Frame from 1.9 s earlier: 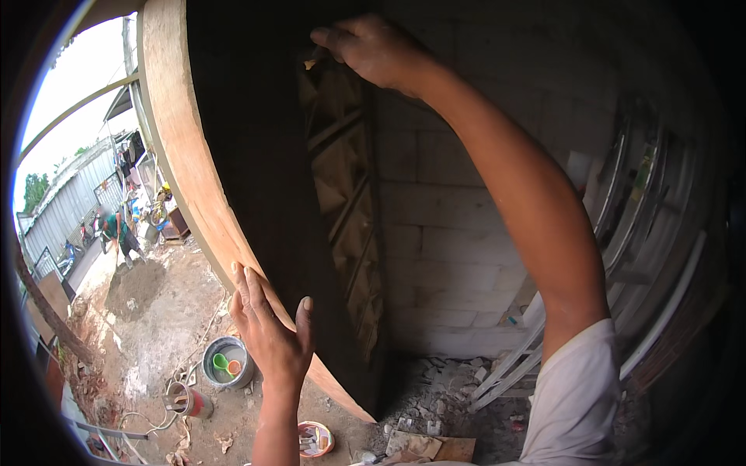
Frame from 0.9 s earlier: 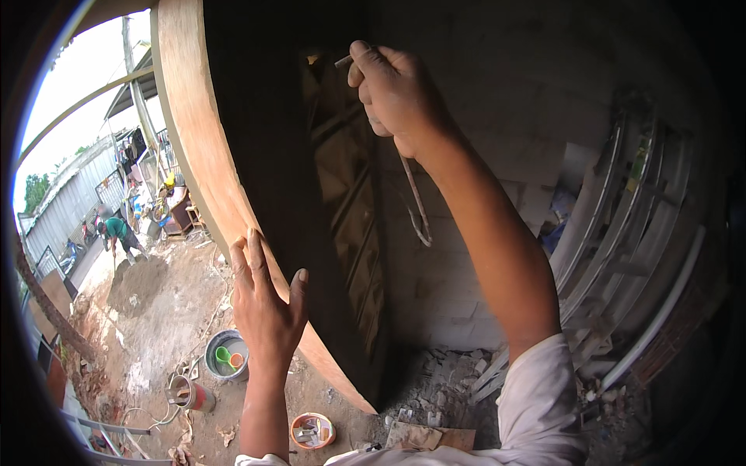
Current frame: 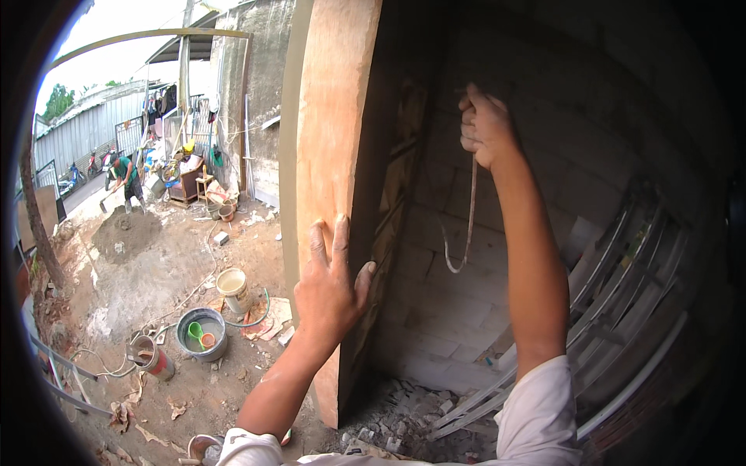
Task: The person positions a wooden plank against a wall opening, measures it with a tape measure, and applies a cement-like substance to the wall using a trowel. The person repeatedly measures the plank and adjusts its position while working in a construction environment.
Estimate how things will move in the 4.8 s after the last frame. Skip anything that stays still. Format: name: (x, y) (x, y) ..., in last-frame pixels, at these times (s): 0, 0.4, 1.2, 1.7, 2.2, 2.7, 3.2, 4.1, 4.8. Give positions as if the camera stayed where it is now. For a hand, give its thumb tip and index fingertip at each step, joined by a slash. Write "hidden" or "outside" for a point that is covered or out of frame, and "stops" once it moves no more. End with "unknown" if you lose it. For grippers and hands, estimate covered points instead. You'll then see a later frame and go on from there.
long wooden plank: (326, 192) (319, 210) (315, 187) (325, 204) (322, 203) (320, 188) (317, 174) (323, 184) (322, 189)
bent metal rod clamp: (471, 221) (437, 359) (365, 399) (367, 409) (362, 413) (477, 322) (460, 216) (415, 216) (416, 230)
left hand: (363, 268)/(336, 217) (341, 268)/(329, 234) (299, 255)/(339, 276) (304, 257)/(339, 276) (315, 259)/(337, 288) (298, 262)/(317, 229) (322, 259)/(320, 224) (347, 263)/(339, 228) (356, 265)/(344, 226)
right hand: (472, 86)/(464, 108) (566, 314)/(540, 334) (506, 274)/(490, 296) (437, 261)/(431, 303) (354, 275)/(360, 310) (565, 149)/(548, 189) (438, 89)/(435, 110) (404, 72)/(402, 95) (371, 66)/(371, 101)

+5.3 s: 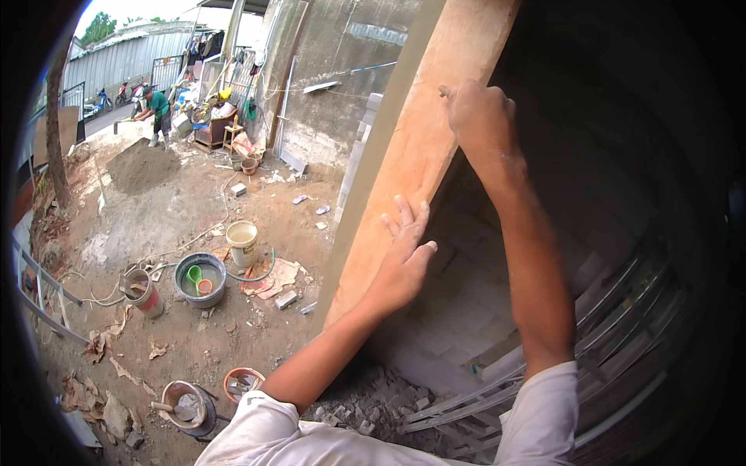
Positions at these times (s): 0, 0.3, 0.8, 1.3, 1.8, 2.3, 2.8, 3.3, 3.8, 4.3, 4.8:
long wooden plank: (406, 175) (392, 196) (367, 234) (424, 154) (422, 186) (424, 169) (410, 194) (412, 195) (420, 153) (424, 161) (428, 157)
bent metal rod clamp: (444, 92) (427, 97) (480, 127) (533, 165) (579, 207) (448, 111) (494, 155) (463, 196) (474, 223) stops
left hand: (430, 247)/(422, 207) (433, 245)/(425, 204) (434, 239)/(421, 199) (416, 165)/(395, 137) (414, 121)/(407, 129) (410, 111)/(403, 125) (409, 111)/(403, 124) (405, 114)/(396, 119) (427, 63)/(416, 40) (493, 66)/(466, 11) (500, 65)/(471, 5)
right hand: (444, 87)/(464, 105) (434, 98)/(450, 95) (425, 103)/(437, 97) (425, 114)/(427, 102) (422, 129)/(419, 114) (452, 128)/(451, 115) (520, 181)/(513, 151) (467, 220)/(467, 203) (500, 99)/(503, 87) (505, 4)/outside (518, 3)/outside

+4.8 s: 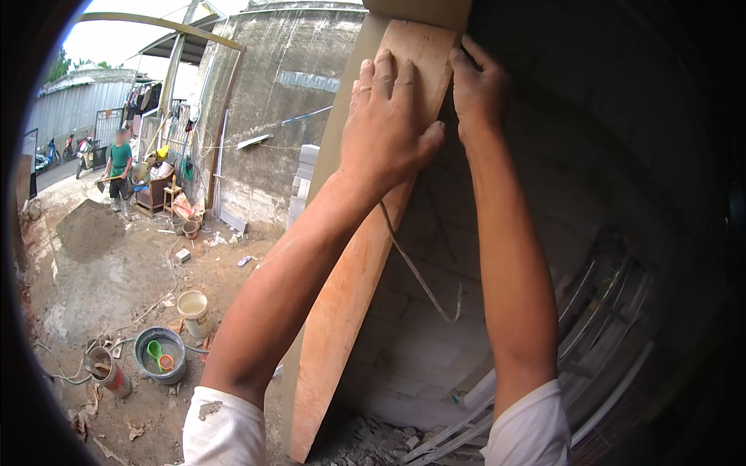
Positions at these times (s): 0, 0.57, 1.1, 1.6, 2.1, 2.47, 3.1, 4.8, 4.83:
long wooden plank: (371, 239) (371, 236) (377, 238) (373, 239) (373, 238) (368, 236) (374, 242) (351, 245) (351, 246)
left hand: (438, 123)/(405, 58) (433, 104)/(408, 49) (440, 107)/(412, 51) (437, 106)/(409, 50) (436, 103)/(406, 49) (433, 102)/(406, 51) (433, 98)/(439, 59) unknown
right hand: (454, 47)/(462, 37) (478, 50)/(466, 70) (503, 44)/(507, 83) (479, 36)/(489, 77) (528, 62)/(526, 94) (429, 75)/(441, 70) (443, 74)/(445, 63) (428, 52)/(443, 36) (429, 53)/(444, 37)

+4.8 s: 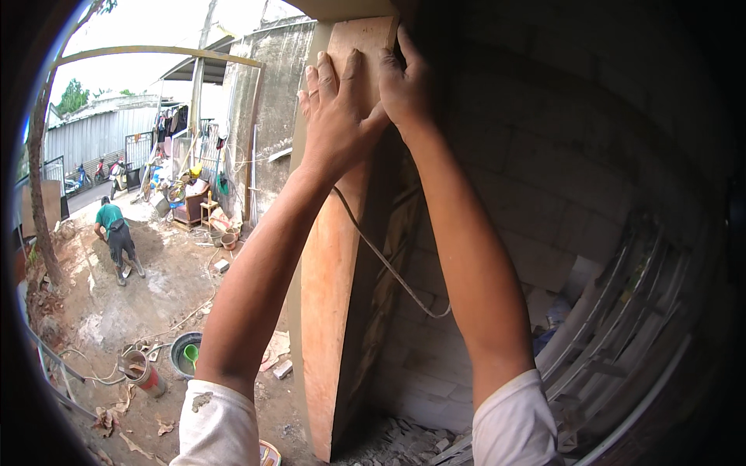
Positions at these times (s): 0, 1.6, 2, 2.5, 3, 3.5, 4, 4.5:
long wooden plank: (333, 239) (297, 401) stops
right hand: (380, 45)/(398, 26) outside outside outside unknown

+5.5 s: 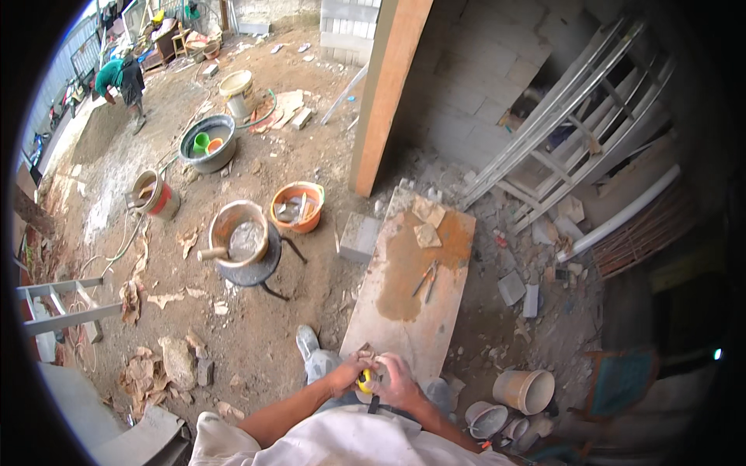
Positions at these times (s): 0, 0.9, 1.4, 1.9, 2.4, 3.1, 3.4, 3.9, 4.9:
yellow tape measure: (366, 380) (559, 46) hidden hidden hidden hidden hidden hidden (526, 221)
right hand: (368, 385)/(384, 359) (558, 14)/(553, 22) unknown

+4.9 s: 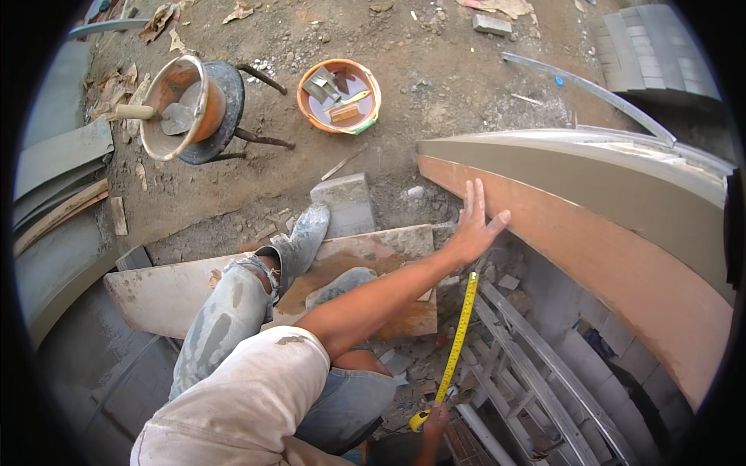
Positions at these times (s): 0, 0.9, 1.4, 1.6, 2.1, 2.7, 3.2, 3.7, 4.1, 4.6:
yellow tape measure: (420, 421) (434, 288) (434, 272) (433, 272) (436, 274) (438, 271) (440, 271) (414, 290) (387, 280) (395, 281)
left hand: (509, 214)/(471, 181) (474, 200)/(455, 173) (476, 199)/(437, 165) (476, 200)/(440, 162) (474, 175)/(459, 160) (464, 199)/(469, 182) (464, 216)/(469, 178) (395, 173)/(396, 158) (398, 231)/(407, 223) (370, 177)/(374, 168)
right hand: (436, 404)/(430, 406) (450, 275)/(451, 278) (449, 263)/(450, 267) (450, 263)/(451, 267) (452, 265)/(453, 268) (457, 261)/(457, 264) (458, 262)/(459, 265) (419, 276)/(424, 275) (390, 258)/(403, 264) (416, 262)/(424, 263)

